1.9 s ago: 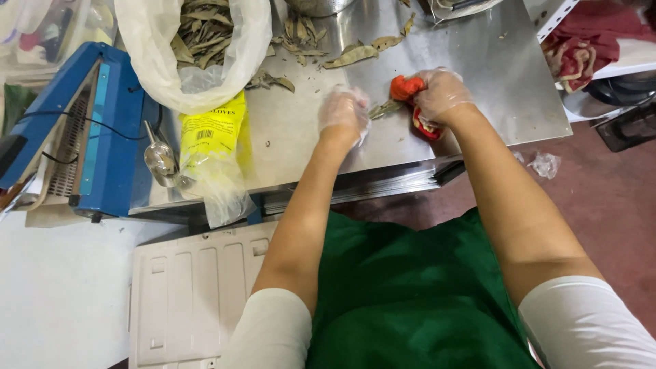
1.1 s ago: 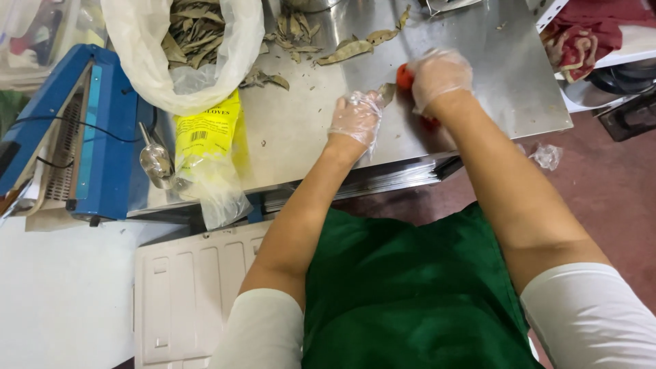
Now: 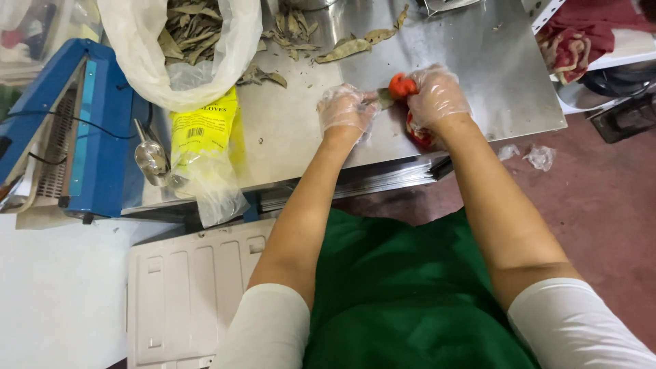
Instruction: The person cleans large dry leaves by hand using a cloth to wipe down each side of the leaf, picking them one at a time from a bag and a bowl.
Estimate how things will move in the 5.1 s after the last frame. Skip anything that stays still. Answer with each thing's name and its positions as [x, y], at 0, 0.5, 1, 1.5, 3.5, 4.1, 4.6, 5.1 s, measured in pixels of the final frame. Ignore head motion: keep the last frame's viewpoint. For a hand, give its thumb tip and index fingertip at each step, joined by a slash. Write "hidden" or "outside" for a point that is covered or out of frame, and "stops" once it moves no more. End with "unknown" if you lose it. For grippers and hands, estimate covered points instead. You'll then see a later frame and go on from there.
orange and cream cloth: [406, 92] [399, 71] [391, 78] [383, 85] [361, 109] [409, 91] [376, 98] [419, 85]
dry olive-green leaf: [383, 98] [386, 94] [383, 97] [375, 98] hidden [376, 101] [362, 104] [378, 94]
left hand: [374, 105]/[374, 100] [377, 104]/[375, 100] [375, 107]/[372, 101] [379, 104]/[372, 101] [353, 126]/[351, 116] [353, 134]/[355, 122] [352, 133]/[356, 117] [364, 107]/[349, 114]
right hand: [417, 108]/[389, 96] [407, 114]/[398, 73] [399, 117]/[392, 77] [400, 114]/[389, 92] [385, 122]/[364, 108] [421, 116]/[419, 82] [399, 123]/[386, 102] [427, 84]/[415, 73]

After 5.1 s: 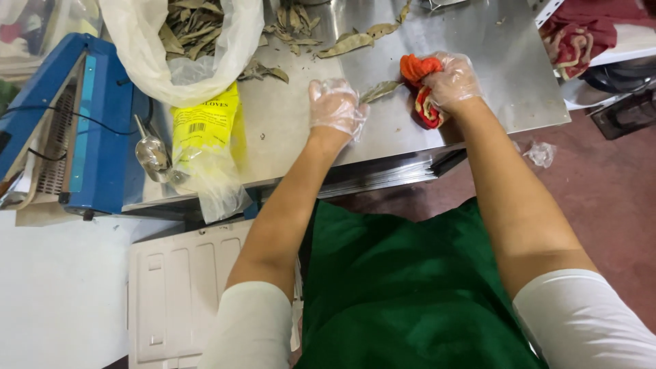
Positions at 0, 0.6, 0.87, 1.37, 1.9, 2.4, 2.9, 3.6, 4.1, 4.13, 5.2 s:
orange and cream cloth: [421, 82] [428, 79] [425, 83] [394, 99] [403, 105] [403, 107] [434, 73] [451, 41] [415, 59] [413, 57] [406, 69]
dry olive-green leaf: [380, 91] [374, 82] [376, 105] [373, 110] [377, 110] [375, 112] [377, 85] hidden hidden hidden hidden
left hand: [366, 104]/[351, 111] [363, 105]/[362, 97] [347, 128]/[342, 124] [353, 106]/[356, 106] [354, 108]/[357, 108] [357, 108]/[357, 107] [344, 95]/[344, 83] outside [197, 26]/[202, 21] [196, 28]/[197, 24] [245, 54]/[239, 42]
right hand: [429, 81]/[417, 70] [429, 83]/[424, 71] [430, 83]/[417, 67] [415, 118]/[390, 104] [423, 117]/[396, 105] [419, 113]/[398, 111] [417, 85]/[432, 78] [430, 63]/[436, 64] [430, 69]/[438, 68] [429, 71]/[438, 69] [428, 78]/[431, 70]

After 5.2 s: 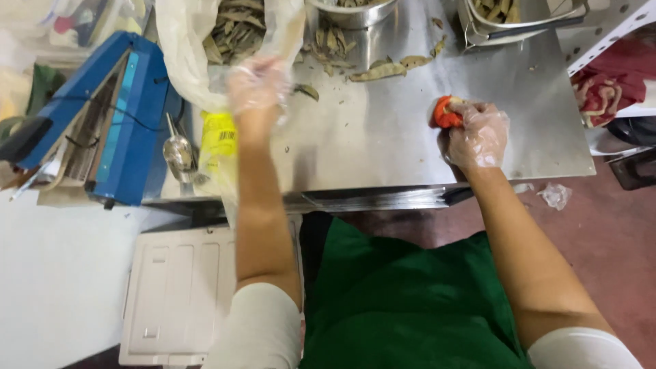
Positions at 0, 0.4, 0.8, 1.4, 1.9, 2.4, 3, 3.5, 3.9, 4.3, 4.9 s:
orange and cream cloth: [447, 114] [485, 147] stops
long dry olive-green leaf: [292, 39] [405, 98] [418, 122] [408, 151] [407, 151] [411, 131] [407, 128] [405, 133] [404, 128] [386, 126] [406, 127]
left hand: [285, 72]/[280, 60] [382, 121]/[381, 114] [401, 141]/[396, 126] [415, 141]/[409, 136] [412, 142]/[405, 140] [403, 131]/[397, 130] [395, 128]/[388, 125] [395, 126]/[390, 126] [403, 121]/[397, 124] [397, 129]/[391, 123] [390, 120]/[387, 123]
right hand: [455, 113]/[459, 105] [443, 107]/[469, 70] [421, 113]/[429, 116] [408, 133]/[417, 131] [410, 131]/[420, 131] [405, 130]/[414, 132] [411, 128]/[424, 125] [420, 122]/[423, 123] [412, 128]/[419, 127] [398, 138]/[407, 132] [430, 114]/[425, 121]

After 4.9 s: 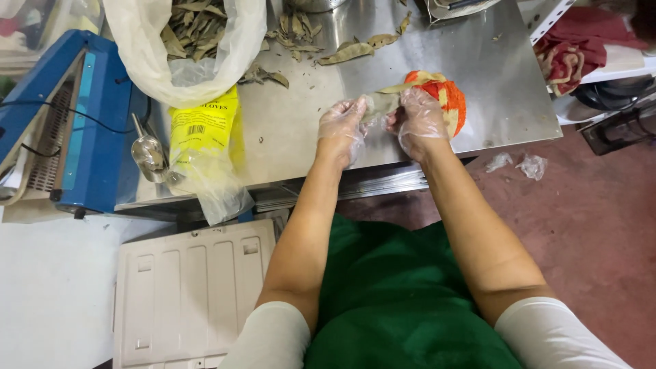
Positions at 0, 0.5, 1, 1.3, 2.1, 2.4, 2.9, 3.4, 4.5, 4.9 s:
orange and cream cloth: [441, 97] [441, 97] [441, 97] [441, 97] [421, 86] [363, 121] [393, 91] [412, 97] [396, 97] [382, 107]
left hand: [364, 99]/[361, 102] [375, 111]/[369, 112] [356, 116]/[356, 104] [354, 120]/[356, 117] [352, 121]/[344, 134] [355, 122]/[340, 119] [350, 122]/[344, 125] [357, 120]/[346, 129] [371, 130]/[380, 116] [372, 139]/[384, 122]
right hand: [402, 90]/[399, 98] [398, 87]/[405, 90] [406, 84]/[404, 96] [403, 87]/[404, 98] [431, 100]/[411, 77] [395, 103]/[386, 87] [400, 114]/[389, 91] [424, 119]/[416, 94] [402, 115]/[406, 95] [409, 126]/[389, 111]

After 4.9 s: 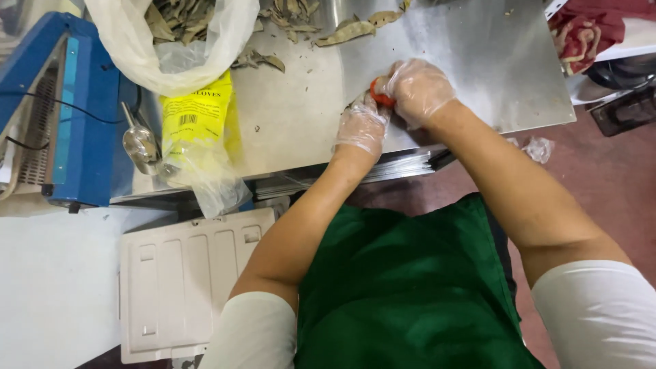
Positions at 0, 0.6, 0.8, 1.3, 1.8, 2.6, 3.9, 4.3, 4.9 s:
orange and cream cloth: [381, 92] [386, 83] [411, 77] [408, 76] [393, 84] [374, 112] [424, 59] [431, 62] [384, 92]
long dry olive-green leaf: [378, 93] [377, 95] [383, 92] [382, 83] [370, 93] [373, 84] [369, 82] [370, 97] [366, 109]
left hand: [372, 126]/[385, 107] [373, 130]/[389, 107] [366, 133]/[394, 99] [366, 130]/[374, 99] [369, 113]/[368, 105] [368, 124]/[367, 99] [357, 113]/[359, 111] [360, 109]/[362, 94] [347, 118]/[342, 116]
right hand: [410, 112]/[389, 95] [406, 98]/[378, 77] [427, 86]/[398, 67] [413, 92]/[406, 69] [392, 96]/[389, 77] [396, 112]/[390, 102] [419, 54]/[430, 28] [428, 55]/[443, 34] [392, 111]/[378, 85]

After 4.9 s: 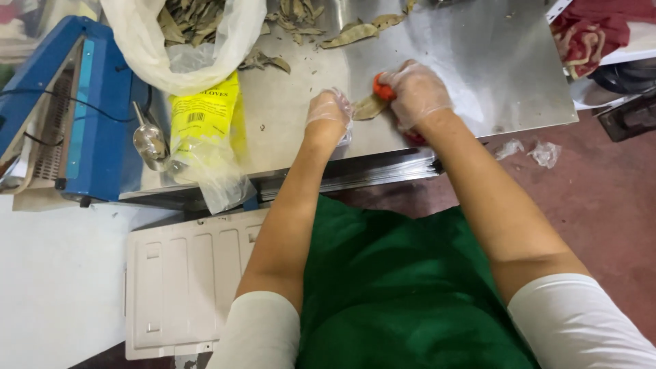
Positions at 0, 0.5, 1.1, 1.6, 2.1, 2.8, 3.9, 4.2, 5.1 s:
orange and cream cloth: [385, 88] [354, 109] [354, 108] [400, 83] [438, 73] [438, 73] [438, 73] [438, 73] [416, 60]
long dry olive-green leaf: [369, 107] hidden hidden [376, 99] [376, 90] [384, 80] [378, 94] [378, 106] [385, 102]
left hand: [350, 116]/[345, 114] [345, 106]/[336, 109] [342, 111]/[341, 112] [352, 105]/[346, 105] [356, 96]/[365, 94] [359, 96]/[358, 93] [354, 111]/[355, 101] [353, 113]/[355, 110] [355, 114]/[347, 111]
right hand: [394, 107]/[379, 81] [369, 114]/[361, 102] [373, 121]/[363, 111] [420, 89]/[395, 66] [369, 110]/[363, 61] [378, 91]/[392, 78] [397, 85]/[399, 92] [398, 98]/[408, 96] [421, 75]/[422, 42]

